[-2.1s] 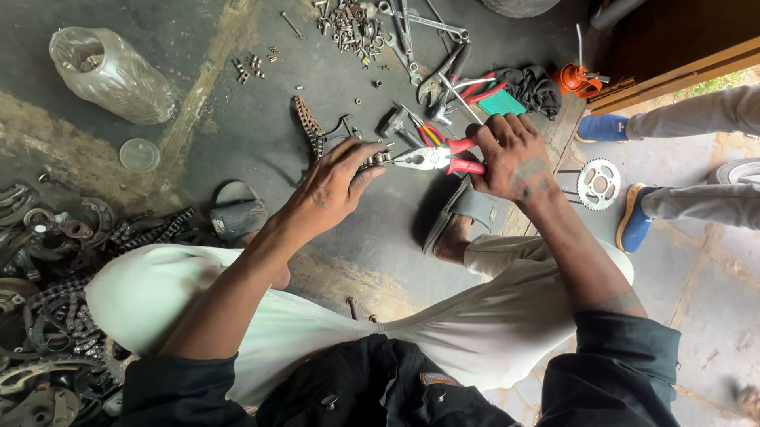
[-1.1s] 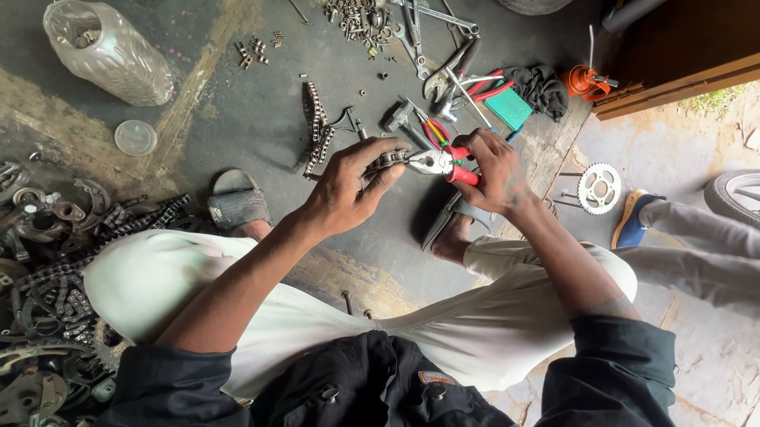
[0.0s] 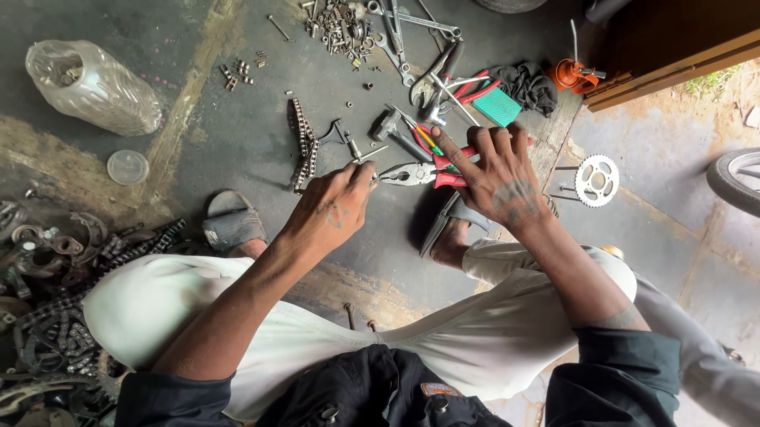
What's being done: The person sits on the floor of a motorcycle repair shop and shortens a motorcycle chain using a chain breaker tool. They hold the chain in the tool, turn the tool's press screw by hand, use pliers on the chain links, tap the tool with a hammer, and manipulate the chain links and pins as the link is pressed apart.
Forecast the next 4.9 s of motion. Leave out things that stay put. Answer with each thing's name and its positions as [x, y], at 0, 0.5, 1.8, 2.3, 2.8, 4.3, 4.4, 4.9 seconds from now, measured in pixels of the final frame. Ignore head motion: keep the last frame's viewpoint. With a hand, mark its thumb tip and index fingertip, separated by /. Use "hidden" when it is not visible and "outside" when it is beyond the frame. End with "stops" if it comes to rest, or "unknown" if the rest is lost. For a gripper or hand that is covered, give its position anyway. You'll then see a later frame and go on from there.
red-handled combination pliers: [430, 174] [427, 168] [438, 186] [443, 185] [442, 158] [435, 165] stops
rusty motorcycle chain: [305, 145] [315, 138] [321, 138] [320, 143] [312, 141] [298, 148] stops
left hand: [367, 187]/[367, 170] [366, 181]/[361, 158] [394, 192]/[379, 196] [391, 193]/[394, 199] [371, 166]/[387, 146] [377, 172]/[384, 152] [383, 179]/[383, 154] [385, 185]/[376, 157]
right hand: [462, 182]/[435, 128] [446, 181]/[439, 127] [473, 168]/[468, 154] [467, 182]/[459, 150] [444, 180]/[450, 122] [469, 173]/[464, 118] [468, 177]/[465, 124] [453, 191]/[466, 157]

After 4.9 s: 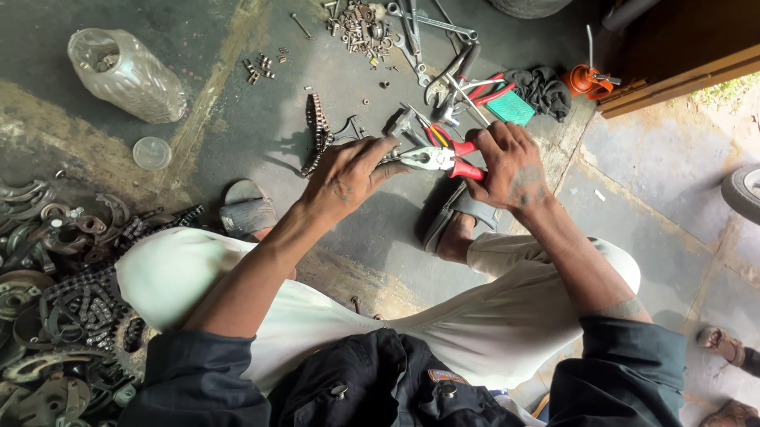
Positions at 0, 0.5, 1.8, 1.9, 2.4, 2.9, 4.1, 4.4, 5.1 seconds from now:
red-handled combination pliers: [448, 159] [446, 165] [448, 127] [448, 126] [445, 131] [447, 126] [402, 166] [396, 170] [399, 172]
rusty motorcycle chain: [321, 130] [318, 133] [312, 134] [310, 134] [314, 136] [310, 138] [299, 117] [299, 109] [300, 110]
left hand: [401, 168]/[395, 140] [408, 170]/[396, 141] [389, 134]/[390, 126] [390, 132]/[388, 127] [390, 135]/[383, 125] [384, 131]/[381, 128] [368, 121]/[373, 122] [366, 124]/[369, 127] [368, 130]/[369, 133]
right hand: [466, 179]/[480, 146] [456, 186]/[468, 161] [470, 160]/[468, 102] [463, 161]/[468, 99] [464, 159]/[464, 97] [471, 151]/[469, 93] [419, 195]/[394, 188] [412, 199]/[395, 190] [418, 196]/[396, 194]

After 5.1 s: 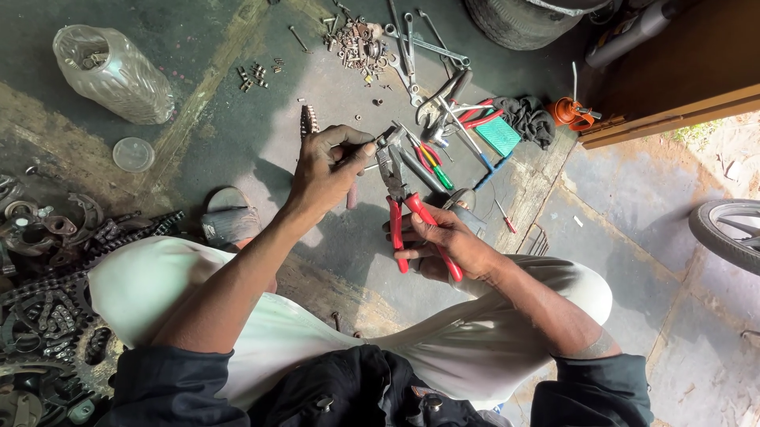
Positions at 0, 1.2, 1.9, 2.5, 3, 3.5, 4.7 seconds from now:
red-handled combination pliers: [399, 191] [417, 166] [418, 172] [409, 176] [404, 182] [410, 173] [407, 191]
rusty motorcycle chain: [309, 123] [311, 124] [312, 130] [313, 144] [314, 141] [314, 143] [317, 132]
left hand: [374, 148]/[374, 151] [370, 146]/[370, 155] [381, 160]/[369, 149] [368, 178]/[359, 138] [350, 167]/[350, 150] [361, 169]/[354, 157] [336, 161]/[326, 166]
right hand: [417, 216]/[395, 212] [432, 200]/[428, 154] [435, 202]/[443, 143] [431, 225]/[439, 161] [435, 222]/[425, 165] [442, 215]/[435, 158] [438, 231]/[429, 180]

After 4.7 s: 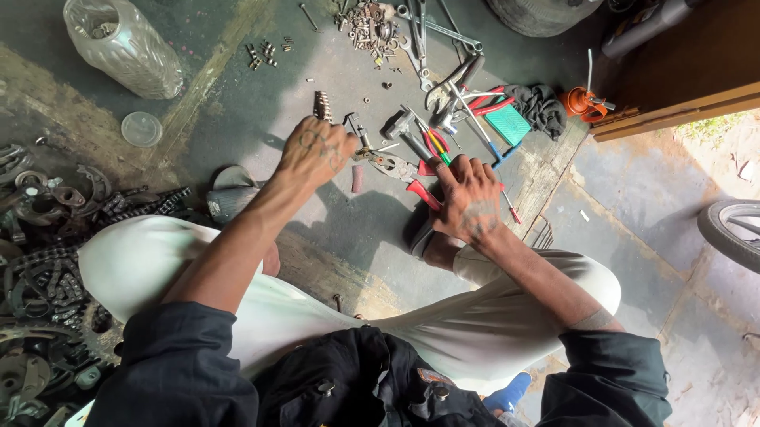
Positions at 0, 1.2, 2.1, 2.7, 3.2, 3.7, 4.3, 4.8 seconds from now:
red-handled combination pliers: [411, 174] [446, 140] [407, 156] [422, 153] [429, 157] [426, 160] [418, 172] [411, 177]
rusty motorcycle chain: [323, 111] [359, 116] [379, 116] [378, 132] [368, 139] [366, 137] [370, 143] [366, 144]
left hand: [341, 142]/[331, 147] [381, 116]/[385, 117] [392, 122]/[389, 109] [398, 135]/[400, 130] [388, 143]/[390, 150] [389, 143]/[386, 148] [409, 179]/[363, 137] [407, 177]/[359, 157]
right hand: [441, 216]/[434, 164] [445, 165]/[435, 175] [417, 189]/[393, 183] [418, 186]/[428, 139] [428, 184]/[438, 131] [425, 198]/[444, 128] [423, 242]/[417, 181] [414, 252]/[403, 195]

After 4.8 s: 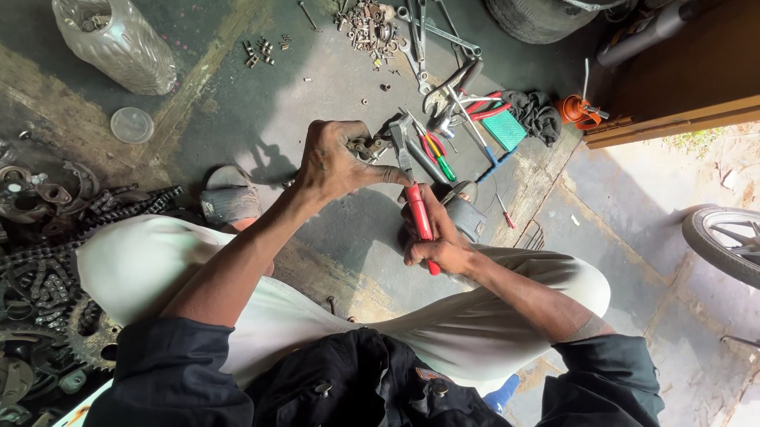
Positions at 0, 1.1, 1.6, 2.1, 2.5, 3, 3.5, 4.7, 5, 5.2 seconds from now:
red-handled combination pliers: [410, 183] [429, 140] [435, 122] [382, 71] [338, 68] [322, 64] [319, 69] [438, 218] [452, 243] [452, 243]
rusty motorcycle chain: [366, 149] [305, 178] [325, 167] [323, 166] [322, 131] [326, 125] [331, 122] [382, 151] [356, 181] [353, 166]
left hand: [407, 183]/[358, 162] [397, 155]/[378, 153] [412, 202]/[413, 204] [413, 202]/[410, 188] [397, 218]/[400, 191] [394, 214]/[394, 191] [402, 217]/[400, 200] [395, 160]/[388, 153] [410, 183]/[411, 167] [406, 183]/[409, 158]
right hand: [412, 258]/[401, 200] [430, 214]/[413, 174] [444, 200]/[415, 148] [402, 113]/[391, 108] [347, 90]/[351, 96] [322, 83]/[327, 87] [315, 84]/[320, 87] [446, 201]/[449, 187] [456, 249]/[467, 234] [399, 196]/[410, 168]

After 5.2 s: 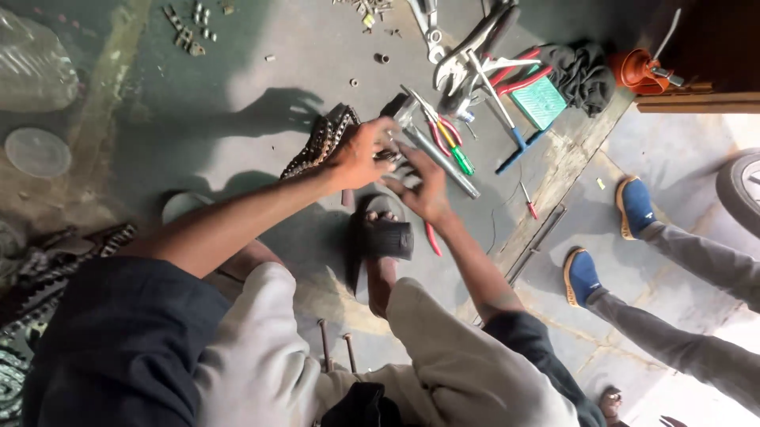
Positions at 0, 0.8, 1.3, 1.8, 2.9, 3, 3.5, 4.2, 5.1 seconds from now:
rusty motorcycle chain: [324, 140] [337, 131] [243, 131] [254, 124] [222, 136] [224, 134] [225, 135] [226, 133] [225, 139]
chain breaker tool: [348, 195] [348, 195] [348, 195] [348, 195] [348, 195] [348, 195] [348, 195] [361, 116] [351, 170]
left hand: [392, 167]/[399, 132] [330, 169]/[314, 123] [210, 135]/[189, 91] [224, 123]/[223, 90] [311, 84]/[310, 80] [316, 79]/[312, 79] [338, 84]/[333, 61] [333, 80]/[343, 68] [335, 79]/[340, 71]
right hand: [383, 181]/[399, 145] [412, 160]/[412, 155] [411, 117]/[408, 108] [381, 75]/[391, 74] [373, 81]/[376, 76] [371, 82]/[375, 77] [378, 84]/[375, 77] [359, 142]/[365, 119] [424, 134]/[434, 124]

